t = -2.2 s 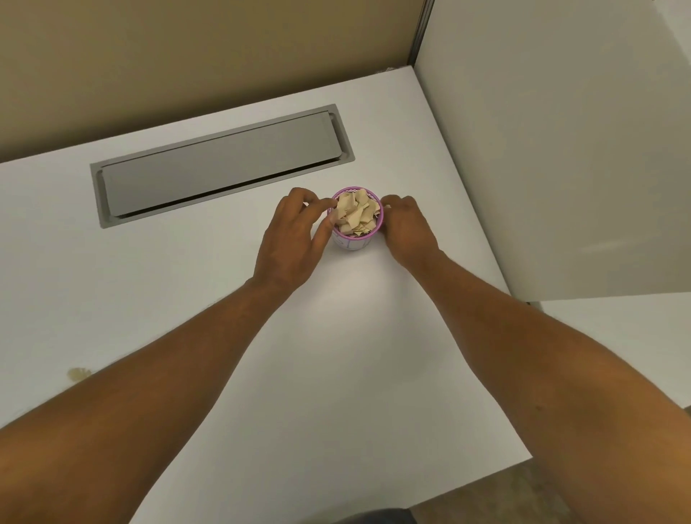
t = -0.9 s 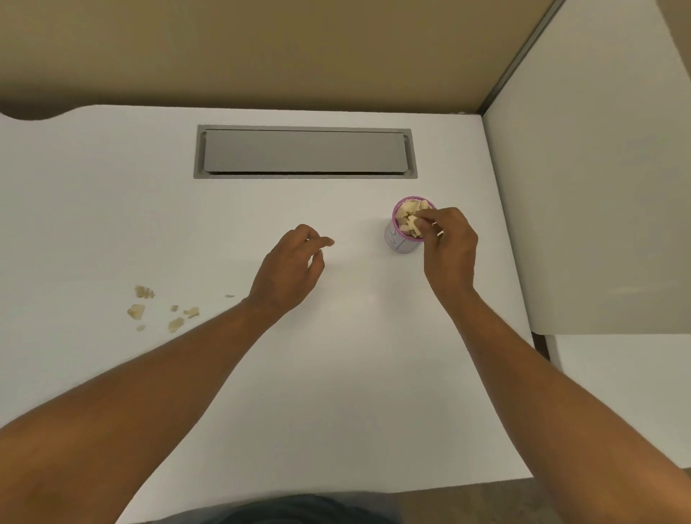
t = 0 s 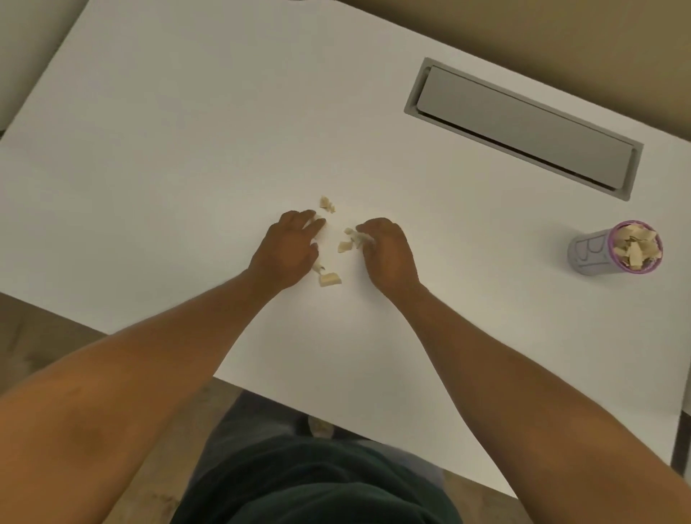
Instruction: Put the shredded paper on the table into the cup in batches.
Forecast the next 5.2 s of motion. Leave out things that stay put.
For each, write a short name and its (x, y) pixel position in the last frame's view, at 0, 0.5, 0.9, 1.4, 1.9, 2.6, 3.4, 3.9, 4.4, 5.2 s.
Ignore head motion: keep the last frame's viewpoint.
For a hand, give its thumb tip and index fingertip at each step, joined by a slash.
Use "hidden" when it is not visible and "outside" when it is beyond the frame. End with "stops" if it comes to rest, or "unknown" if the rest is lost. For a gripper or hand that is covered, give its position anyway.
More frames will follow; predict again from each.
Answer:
bunch of beige paper scraps: (322, 225) (325, 244) (320, 265) (319, 263) (324, 258) (310, 240) (322, 244) (323, 236) (433, 223) (648, 241)
small pinch of beige paper scraps: (352, 239) (331, 249) hidden hidden hidden hidden hidden (377, 237) (495, 237) (670, 251)
left hand: (314, 246)/(317, 224) (305, 240)/(326, 216) (297, 250)/(328, 216) (317, 268)/(328, 232) (315, 259)/(316, 256) (299, 241)/(307, 228) (318, 247)/(321, 240) (322, 239)/(319, 231) (432, 227)/(425, 220) (644, 250)/(650, 239)
right hand: (373, 244)/(360, 236) (343, 253)/(337, 237) (327, 264)/(336, 249) (334, 281)/(327, 264) (345, 265)/(344, 275) (350, 224)/(336, 213) (350, 261)/(345, 250) (375, 239)/(378, 230) (495, 243)/(498, 234) (661, 260)/(666, 251)

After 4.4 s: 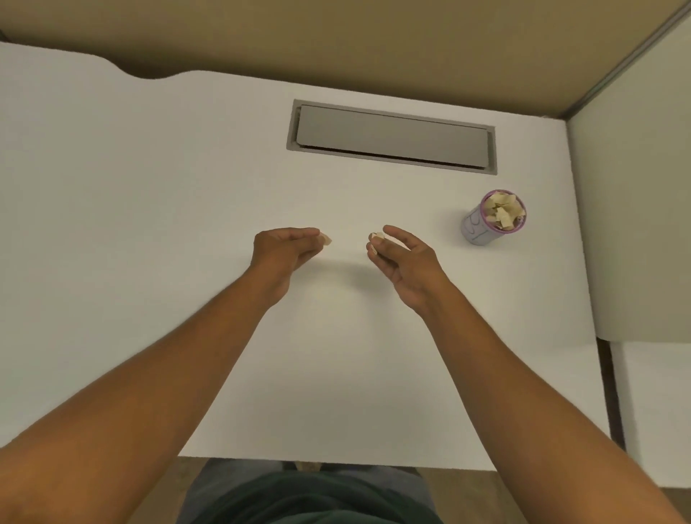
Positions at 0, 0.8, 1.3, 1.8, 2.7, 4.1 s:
bunch of beige paper scraps: (325, 239) (508, 204) (511, 203) (511, 204) hidden hidden
small pinch of beige paper scraps: (375, 237) (522, 208) (514, 213) (514, 213) hidden hidden
left hand: (322, 243)/(318, 238) (507, 212)/(508, 202) (499, 216)/(507, 201) (508, 211)/(505, 193) (496, 200)/(490, 204) (475, 207)/(472, 212)
right hand: (377, 242)/(383, 232) (523, 216)/(524, 208) (511, 220)/(516, 209) (523, 218)/(525, 210) (495, 207)/(482, 197) (552, 185)/(538, 199)

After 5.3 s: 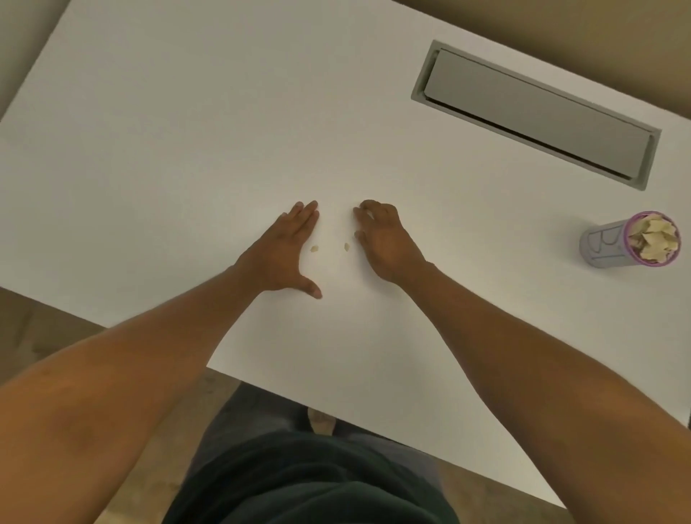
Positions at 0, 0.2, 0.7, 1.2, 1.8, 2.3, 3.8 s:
tiny beige paper bits: (355, 225) (350, 237) (333, 245) (315, 255) (317, 265) (440, 277) hidden
left hand: (327, 294)/(312, 209) (317, 300)/(312, 210) (306, 296)/(287, 215) (306, 310)/(284, 238) (305, 311)/(284, 239) (370, 308)/(359, 249) (478, 310)/(490, 240)
right hand: (365, 232)/(363, 213) (361, 249)/(354, 231) (347, 246)/(336, 244) (330, 264)/(325, 256) (352, 279)/(338, 283) (440, 276)/(445, 268) outside

